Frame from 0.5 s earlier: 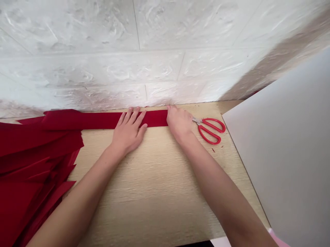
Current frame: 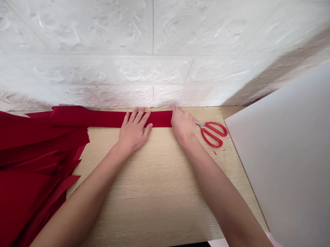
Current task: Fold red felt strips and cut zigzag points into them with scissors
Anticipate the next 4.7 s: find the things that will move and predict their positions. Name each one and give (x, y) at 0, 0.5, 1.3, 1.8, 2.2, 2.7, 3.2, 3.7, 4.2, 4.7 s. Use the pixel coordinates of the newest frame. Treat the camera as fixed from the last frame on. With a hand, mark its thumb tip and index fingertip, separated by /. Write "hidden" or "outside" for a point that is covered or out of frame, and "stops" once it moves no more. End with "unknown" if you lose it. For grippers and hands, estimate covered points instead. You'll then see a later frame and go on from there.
red felt strip: (112, 119) (112, 119) (110, 120) (116, 117) (122, 116) (120, 117) (117, 121) (119, 121) (119, 121) (118, 124)
left hand: (151, 123)/(150, 110) (150, 123)/(147, 110) (150, 124)/(146, 109) (173, 112)/(174, 105) (171, 108)/(171, 111) (171, 109)/(170, 111) (165, 108)/(163, 110) (173, 105)/(169, 110) stops
right hand: (174, 109)/(177, 114) (169, 115)/(168, 114) (172, 111)/(172, 114) (178, 105)/(179, 110) (184, 104)/(180, 113) (180, 113)/(179, 115) (176, 111)/(173, 111) (179, 110)/(176, 111) (178, 110)/(179, 117) (182, 110)/(183, 115)

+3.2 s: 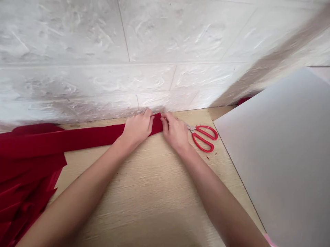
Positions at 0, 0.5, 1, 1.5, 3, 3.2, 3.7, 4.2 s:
red-handled scissors: (199, 134) (199, 134) (199, 134) (199, 134) (171, 148) (168, 141) stops
left hand: (153, 117)/(151, 118) (161, 113)/(157, 117) (160, 113)/(159, 116) (162, 113)/(158, 115) (161, 88)/(156, 93) (162, 88)/(158, 95) (160, 89)/(157, 99) (161, 88)/(157, 99)
right hand: (164, 118)/(162, 118) (167, 118)/(165, 118) (167, 118)/(169, 123) (170, 117)/(172, 121) (161, 157)/(158, 150) (157, 148)/(155, 146) (159, 143)/(156, 149) (159, 144)/(156, 150)

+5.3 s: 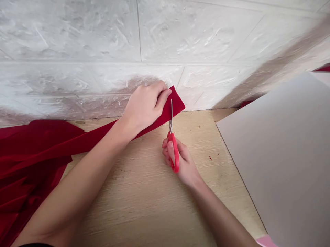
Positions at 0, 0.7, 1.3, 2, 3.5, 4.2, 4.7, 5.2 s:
red-handled scissors: (172, 138) (170, 137) (173, 135) (173, 135) (174, 134) (175, 134) stops
left hand: (169, 89)/(163, 100) (167, 90)/(162, 100) (171, 92)/(166, 102) (173, 94)/(167, 103) (173, 97)/(172, 102) (175, 97)/(173, 103) (176, 101)/(174, 107) (175, 100)/(173, 106)
right hand: (167, 140)/(164, 151) (166, 140)/(164, 150) (168, 137)/(164, 149) (168, 136)/(165, 148) (170, 135)/(167, 147) (170, 135)/(167, 146) (174, 133)/(169, 145) (173, 132)/(168, 144)

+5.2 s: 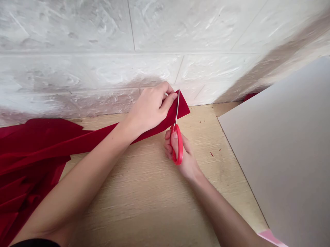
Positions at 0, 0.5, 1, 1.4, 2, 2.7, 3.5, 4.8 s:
red-handled scissors: (176, 128) (177, 128) (178, 129) (179, 128) (179, 128) (179, 127) (181, 127) (183, 127)
left hand: (174, 94)/(172, 100) (176, 96)/(173, 103) (177, 97)/(175, 105) (178, 97)/(176, 105) (177, 99)/(176, 107) (175, 99)/(174, 107) (177, 101)/(177, 108) (178, 106)/(178, 113)
right hand: (172, 128)/(167, 141) (173, 127)/(169, 140) (173, 129)/(168, 141) (174, 127)/(170, 140) (176, 128)/(171, 141) (175, 128)/(170, 140) (176, 126)/(175, 142) (181, 124)/(177, 142)

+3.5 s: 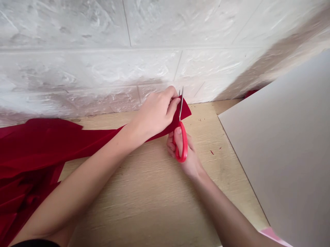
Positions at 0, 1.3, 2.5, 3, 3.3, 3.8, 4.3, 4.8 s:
red-handled scissors: (180, 126) (182, 125) (184, 124) (183, 124) (203, 119) (201, 121) (200, 118) (203, 119)
left hand: (176, 99)/(176, 105) (177, 104)/(177, 111) (179, 106)/(177, 114) (179, 108)/(179, 115) (180, 106)/(179, 114) (183, 106)/(182, 111) (190, 108)/(188, 115) (194, 106)/(193, 114)
right hand: (175, 125)/(174, 141) (180, 122)/(177, 141) (182, 122)/(179, 141) (180, 121)/(179, 140) (205, 115)/(190, 131) (200, 119)/(188, 133) (178, 131)/(188, 128) (180, 131)/(189, 131)

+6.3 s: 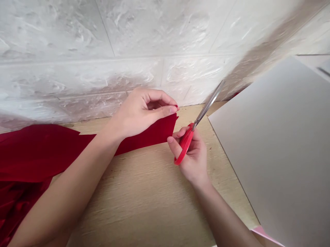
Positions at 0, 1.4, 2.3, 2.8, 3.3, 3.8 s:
red felt strip: (88, 140) (109, 143) (107, 139) (117, 147) (123, 146) (105, 136)
red-handled scissors: (193, 127) (180, 140) (188, 118) (189, 120) (188, 120) (186, 120)
left hand: (178, 107)/(174, 111) (163, 114)/(165, 116) (171, 109)/(171, 113) (170, 121)/(168, 125) (170, 119)/(170, 126) (171, 115)/(168, 123)
right hand: (168, 137)/(177, 137) (165, 146)/(176, 154) (166, 126)/(178, 128) (165, 130)/(177, 131) stops

